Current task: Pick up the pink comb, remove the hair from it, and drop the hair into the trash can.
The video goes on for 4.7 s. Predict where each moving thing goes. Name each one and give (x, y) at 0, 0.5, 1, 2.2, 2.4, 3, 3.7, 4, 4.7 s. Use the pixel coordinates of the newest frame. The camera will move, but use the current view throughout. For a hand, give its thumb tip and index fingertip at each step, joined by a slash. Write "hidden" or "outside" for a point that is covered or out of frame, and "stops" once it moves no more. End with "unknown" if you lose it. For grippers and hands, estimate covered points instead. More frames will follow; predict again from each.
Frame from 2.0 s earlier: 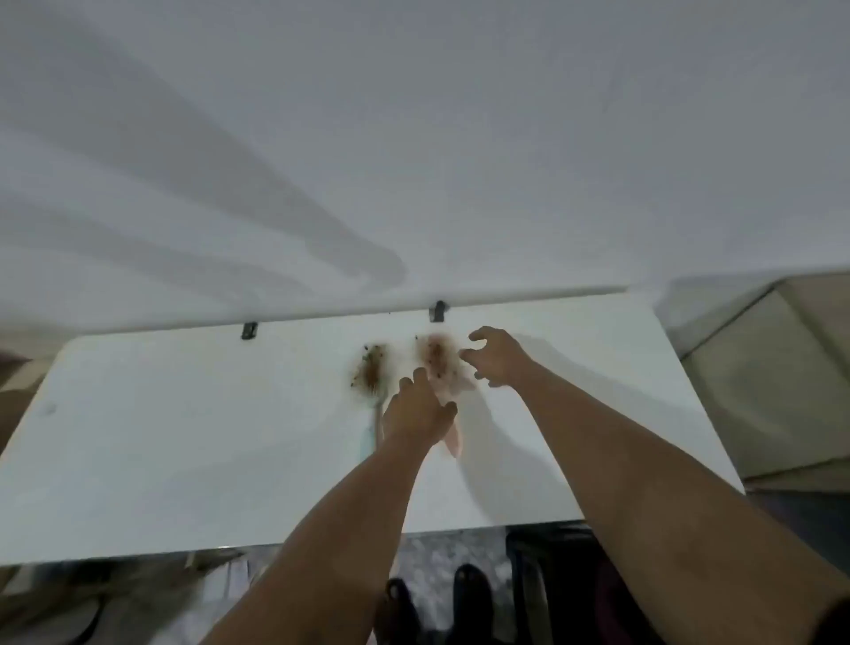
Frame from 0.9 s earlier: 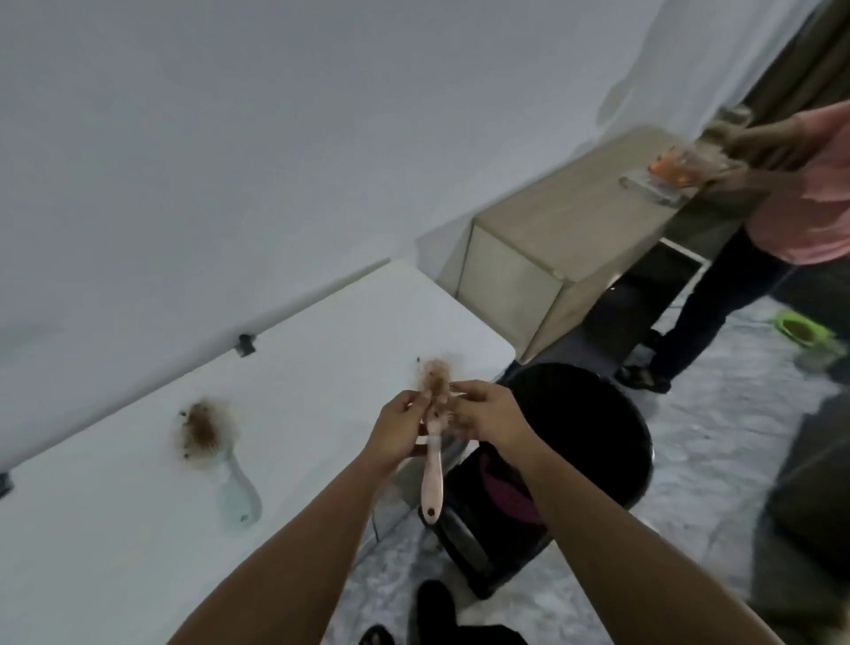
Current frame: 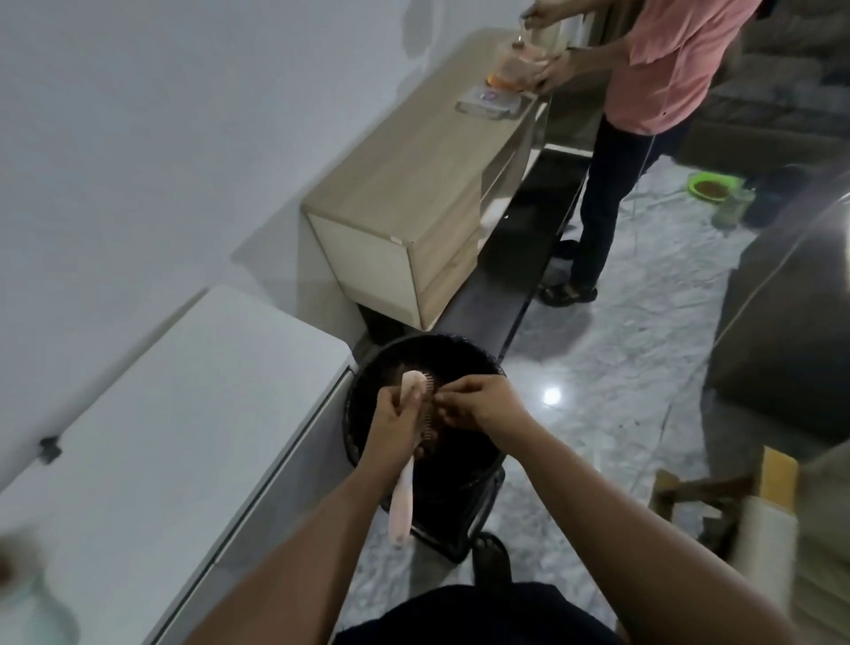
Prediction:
pink comb: (406, 455) (406, 435) (399, 430) (397, 446) (399, 444) (396, 409) (400, 429) (373, 425) (399, 428)
clump of brown hair: (429, 419) (430, 405) (415, 402) (417, 404) (420, 396) (414, 392) (407, 384) (453, 379) (424, 372)
left hand: (421, 383)/(416, 396) (403, 373)/(407, 384) (385, 368)/(395, 369) (391, 385)/(401, 388) (391, 385)/(400, 385) (397, 390)/(397, 379) (391, 373)/(402, 362) (355, 376)/(361, 367) (386, 384)/(390, 369)
right hand: (442, 401)/(442, 399) (437, 383)/(437, 386) (407, 383)/(403, 371) (420, 371)/(422, 356) (430, 371)/(428, 373) (411, 372)/(412, 353) (406, 373)/(401, 364) (476, 385)/(470, 392) (450, 374)/(445, 378)

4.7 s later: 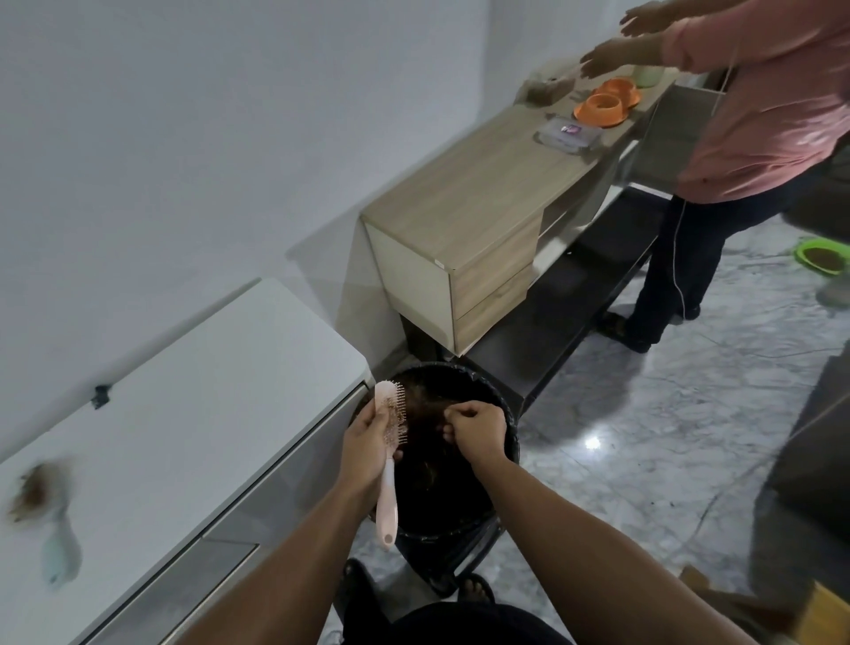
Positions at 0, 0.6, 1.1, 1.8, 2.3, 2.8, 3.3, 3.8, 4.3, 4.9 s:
pink comb: (388, 459) (348, 452) (374, 459) (371, 454) (353, 442) (298, 421) (377, 452) (382, 458) (360, 449) (340, 456)
clump of brown hair: (428, 407) (463, 435) (403, 455) (397, 448) (398, 434) (433, 467) (393, 411) (397, 422) (419, 407) (431, 439)
left hand: (385, 412)/(394, 397) (338, 396)/(350, 391) (371, 406)/(387, 408) (370, 407)/(391, 414) (350, 407)/(366, 400) (287, 387)/(301, 374) (375, 414)/(390, 401) (385, 419)/(389, 391) (359, 408)/(368, 392) (349, 415)/(364, 405)
right hand: (453, 415)/(446, 419) (477, 427)/(470, 432) (402, 451)/(400, 441) (393, 437)/(389, 437) (413, 461)/(433, 404) (448, 457)/(447, 452) (393, 411)/(391, 410) (392, 412)/(395, 401) (442, 399)/(437, 400) (449, 442)/(441, 439)

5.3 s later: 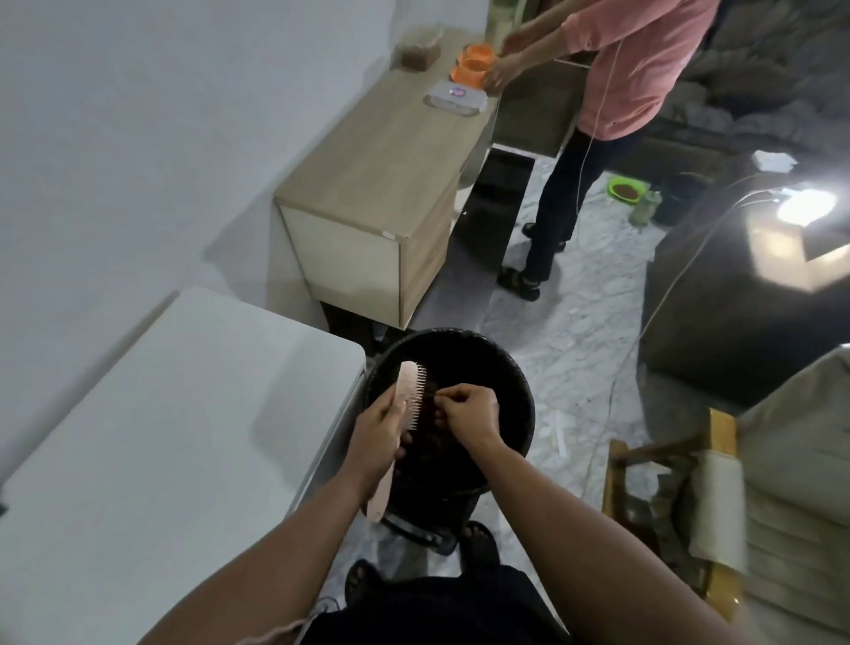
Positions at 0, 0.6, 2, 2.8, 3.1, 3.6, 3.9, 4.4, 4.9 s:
pink comb: (398, 438) (401, 424) (428, 414) (398, 426) (416, 418) (411, 405) (430, 413) (434, 410) (422, 415)
clump of brown hair: (429, 410) (428, 397) (448, 374) (458, 379) (458, 382) (458, 387) hidden hidden hidden
left hand: (400, 398)/(414, 380) (400, 397)/(424, 385) (421, 395)/(426, 368) (385, 403)/(394, 382) (407, 390)/(417, 370) (404, 379)/(415, 363) (434, 389)/(447, 369) (428, 388)/(444, 366) (414, 397)/(427, 374)
right hand: (440, 401)/(435, 400) (440, 398)/(436, 399) (459, 375)/(461, 379) (496, 369)/(486, 372) (424, 375)/(425, 359) (467, 372)/(464, 361) (451, 374)/(453, 372) (467, 354)/(464, 348) (502, 379)/(496, 382)

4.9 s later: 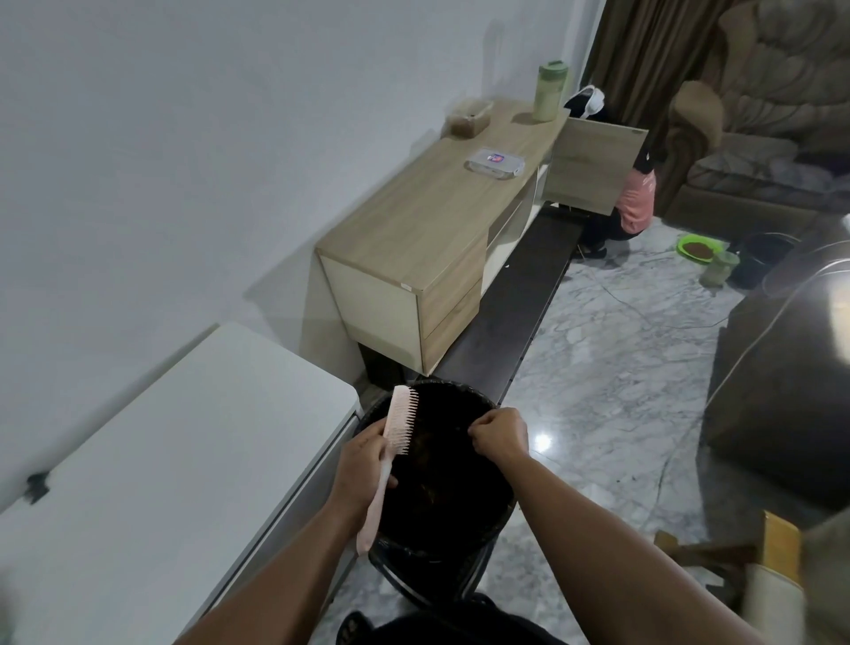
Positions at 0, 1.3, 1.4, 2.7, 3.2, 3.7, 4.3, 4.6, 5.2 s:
pink comb: (386, 464) (384, 456) (379, 455) (383, 450) (407, 478) (401, 476) (390, 458) (378, 464) (366, 446)
left hand: (379, 445)/(400, 424) (384, 435)/(398, 422) (381, 433)/(393, 421) (379, 417)/(402, 421) (402, 454)/(426, 438) (398, 459)/(421, 440) (395, 425)/(417, 438) (375, 435)/(392, 433) (362, 428)/(360, 403)
right hand: (478, 440)/(469, 441) (482, 432)/(477, 437) (489, 433)/(481, 435) (469, 434)/(463, 437) (460, 397)/(455, 404) (424, 403)/(423, 407) (393, 443)/(395, 431) (463, 455)/(460, 465) (449, 448)/(448, 457)

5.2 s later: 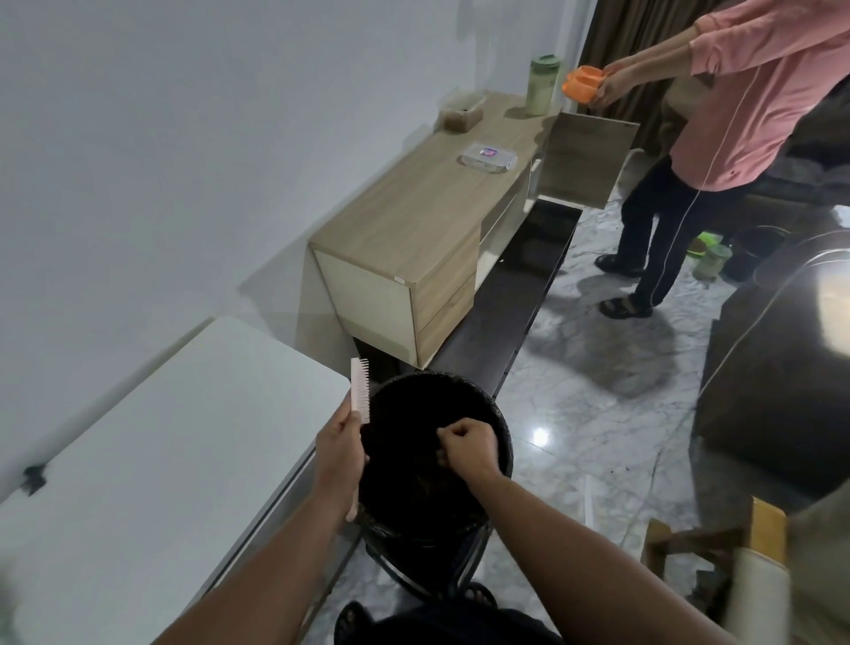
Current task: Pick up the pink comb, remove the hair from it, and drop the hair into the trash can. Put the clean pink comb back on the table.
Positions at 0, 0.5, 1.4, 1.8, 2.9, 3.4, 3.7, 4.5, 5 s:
pink comb: (359, 434) (401, 462) (377, 467) (381, 452) (396, 442) (399, 454) (398, 477) (398, 476) (241, 460)
left hand: (354, 416)/(353, 392) (391, 439)/(409, 445) (366, 449)/(386, 446) (372, 441)/(392, 441) (390, 436)/(402, 415) (393, 443)/(403, 413) (393, 466)/(408, 451) (389, 469)/(403, 457) (248, 496)/(237, 487)
right hand: (440, 436)/(439, 444) (407, 431)/(416, 424) (453, 403)/(454, 428) (450, 442)/(460, 453) (408, 422)/(398, 393) (445, 403)/(456, 425) (430, 430)/(438, 397) (419, 405)/(416, 422) (216, 395)/(235, 388)

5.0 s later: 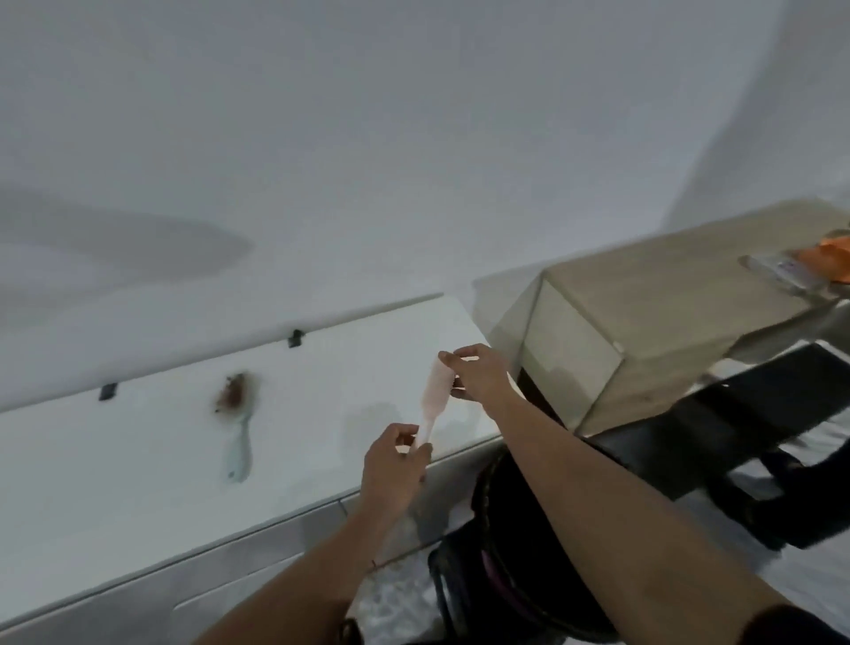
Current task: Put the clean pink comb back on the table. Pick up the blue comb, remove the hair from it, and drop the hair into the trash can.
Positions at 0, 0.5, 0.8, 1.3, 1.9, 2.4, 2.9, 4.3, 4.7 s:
pink comb: (429, 416) (303, 397) (291, 405) stops
light blue comb: (239, 426) (239, 426) (239, 426) (228, 428) (324, 404) (504, 494) (546, 521) (508, 526) (528, 529)
clump of dark brown hair: (234, 394) (234, 394) (234, 394) (226, 390) (341, 367) (567, 453) (599, 497) (608, 531) (571, 497)
left hand: (424, 447)/(420, 435) (294, 419)/(295, 419) (284, 415)/(281, 413) (213, 403)/(205, 396) (331, 363)/(336, 363) (538, 431)/(545, 449) (575, 468)/(578, 488) (525, 469)/(539, 475) (548, 484)/(574, 487)
right hand: (441, 356)/(452, 359) (295, 361)/(312, 354) (280, 365)/(302, 356) (234, 392)/(249, 384) (344, 357)/(359, 348) (592, 470)/(589, 470) (615, 487)/(615, 487) (637, 539)/(630, 538) (585, 486)/(581, 485)

